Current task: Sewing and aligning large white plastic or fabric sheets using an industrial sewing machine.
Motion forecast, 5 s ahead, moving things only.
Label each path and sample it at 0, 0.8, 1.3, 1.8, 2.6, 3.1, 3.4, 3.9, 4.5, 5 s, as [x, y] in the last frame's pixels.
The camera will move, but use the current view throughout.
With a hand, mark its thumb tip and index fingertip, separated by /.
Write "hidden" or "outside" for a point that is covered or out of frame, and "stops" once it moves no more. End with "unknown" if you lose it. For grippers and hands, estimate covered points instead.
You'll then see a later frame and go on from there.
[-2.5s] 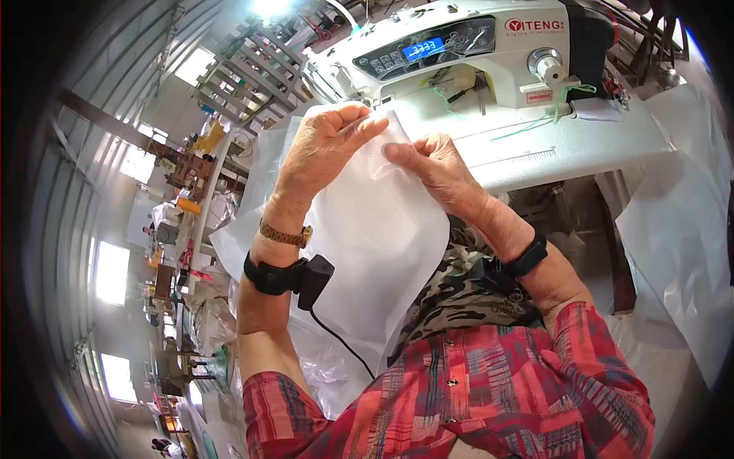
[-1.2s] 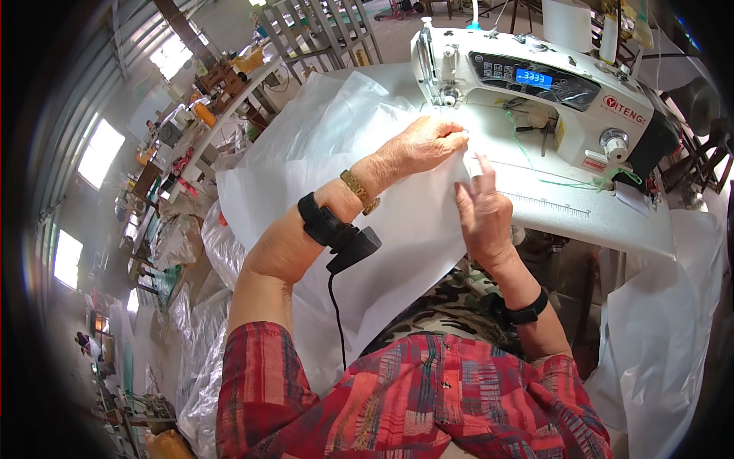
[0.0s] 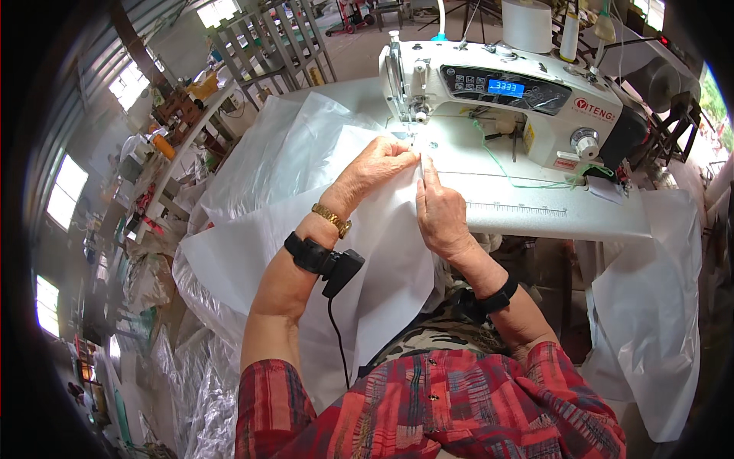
large white plastic sheet: [356, 241] [317, 231] [301, 240] [300, 248] [299, 228] [296, 221] [299, 219] [298, 222] [298, 221] [328, 239]
left hand: [421, 155]/[421, 166] [386, 122]/[379, 119] [420, 153]/[414, 152] [413, 148]/[409, 146] [408, 177]/[411, 159] [405, 167]/[405, 159] [408, 159]/[406, 155] [404, 169]/[405, 164] [408, 160]/[406, 154] [333, 196]/[317, 175]
right hand: [419, 185]/[429, 155] [390, 186]/[387, 195] [428, 164]/[423, 157] [422, 166]/[419, 156] [418, 166]/[416, 152] [421, 151]/[420, 149] [422, 131]/[425, 133] [427, 123]/[424, 128] [425, 125]/[422, 127] [437, 232]/[430, 228]

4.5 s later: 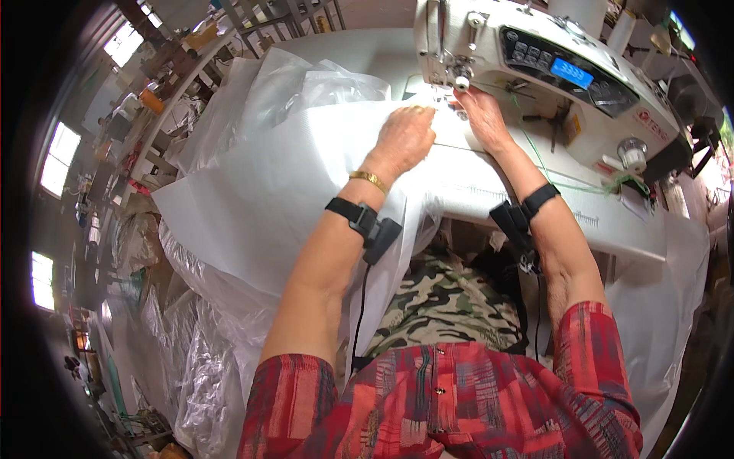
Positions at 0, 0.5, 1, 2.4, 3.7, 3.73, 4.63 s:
large white plastic sheet: [292, 189] [327, 211] [325, 196] [340, 251] [341, 268] [344, 263] [325, 266]
left hand: [430, 127]/[429, 119] [336, 161]/[319, 134] [333, 133]/[324, 109] [413, 324]/[384, 291] [400, 305]/[398, 306] [400, 303]/[400, 306] [396, 302]/[397, 301]
right hand: [456, 89]/[450, 90] [459, 220]/[450, 213] [351, 283]/[353, 279] [473, 269]/[469, 263] [397, 372]/[409, 360] [396, 371]/[407, 359] [414, 291]/[411, 304]

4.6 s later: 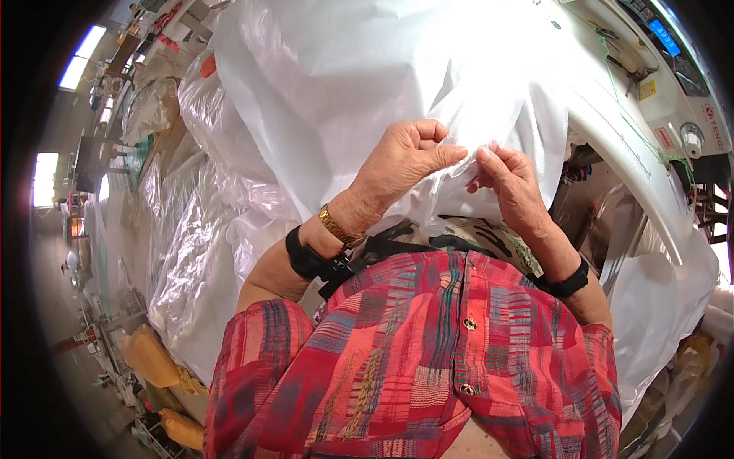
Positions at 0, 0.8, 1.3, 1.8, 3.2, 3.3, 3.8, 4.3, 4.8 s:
large white plastic sheet: [390, 92] [397, 72] [403, 82] [412, 74] [411, 58] [410, 53] [407, 22] [378, 55] [376, 56]
left hand: [461, 153]/[459, 155] [432, 120]/[433, 138] [458, 139]/[441, 151] [445, 133]/[431, 138] [466, 167]/[456, 170] [447, 158]/[434, 161] [435, 139]/[432, 137] [459, 175]/[452, 178] [499, 192]/[498, 189]
right hand: [482, 150]/[470, 167] [435, 154]/[429, 164] [423, 203]/[419, 173] [482, 121]/[488, 98] [447, 230]/[456, 219] [466, 204]/[466, 192] [348, 97]/[347, 78] [526, 27]/[537, 32] [533, 26]/[533, 23]

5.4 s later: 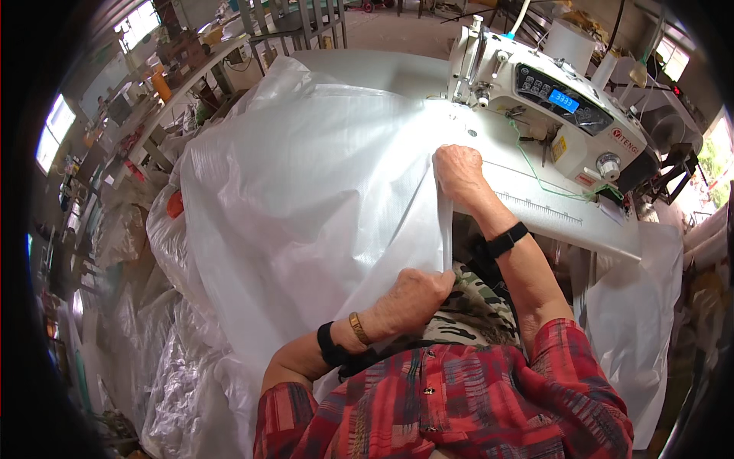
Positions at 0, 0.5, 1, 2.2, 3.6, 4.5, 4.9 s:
large white plastic sheet: [327, 201] [325, 193] [329, 206] [334, 190] [373, 226] [409, 235] [383, 250]
left hand: [436, 295]/[437, 289] [440, 237]/[437, 235] [460, 227]/[455, 226] [454, 185]/[448, 183] [291, 244]/[301, 244] [338, 279]/[342, 265] [346, 283]/[340, 266]
right hand: [450, 172]/[447, 171] [447, 136]/[451, 125] [456, 132]/[459, 131] [448, 135]/[450, 128] [476, 277]/[471, 282] [407, 318]/[396, 324] [405, 338]/[401, 341]

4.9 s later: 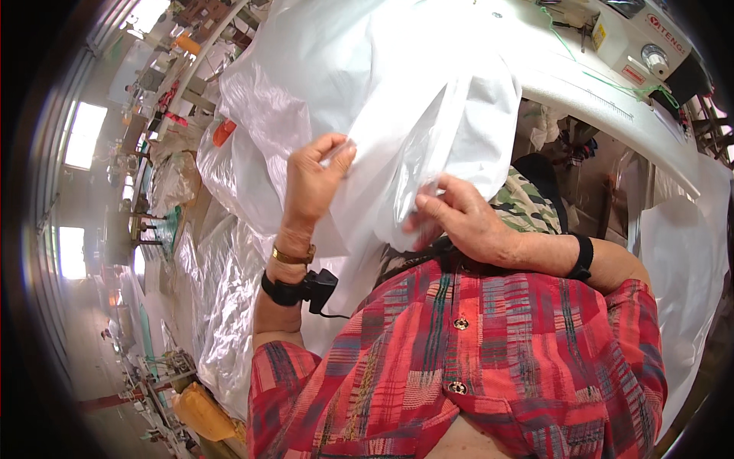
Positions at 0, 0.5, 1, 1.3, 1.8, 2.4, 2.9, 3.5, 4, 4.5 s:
large white plastic sheet: [390, 115] [392, 121] [393, 116] [389, 117] [392, 122] [374, 124] [384, 110] [370, 51] [363, 84] [366, 85]
left hand: [356, 153]/[351, 137] [412, 187]/[419, 179] [409, 177]/[410, 179] [399, 168]/[401, 175] [413, 169]/[407, 178] [434, 192]/[440, 187] [428, 182]/[438, 182] [414, 126]/[395, 129] [439, 187]/[423, 192] [470, 182]/[450, 184]
right hand: [414, 209]/[414, 216] [402, 252]/[410, 249] [405, 264]/[394, 247] [435, 252]/[427, 242] [492, 217]/[483, 204] [441, 236]/[441, 226] [433, 245]/[435, 238] [297, 110]/[292, 106] [463, 65]/[464, 79] [480, 13]/[485, 15]

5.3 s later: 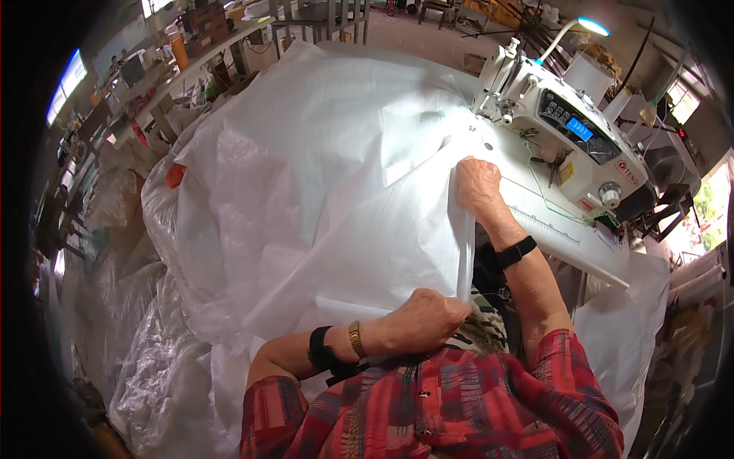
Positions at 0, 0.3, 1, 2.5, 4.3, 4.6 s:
large white plastic sheet: [350, 201] [343, 192] [350, 195] [358, 205] [379, 232] [370, 236]
left hand: [458, 321]/[450, 318] [449, 298]/[445, 296] [456, 267]/[455, 267] [370, 250]/[368, 246] [392, 285]/[387, 282] [392, 281]/[389, 272]
right hand: [469, 182]/[467, 180] [463, 165]/[463, 166] [470, 180]/[468, 176] [387, 283]/[386, 286] [389, 319]/[385, 336] [382, 331]/[383, 338]

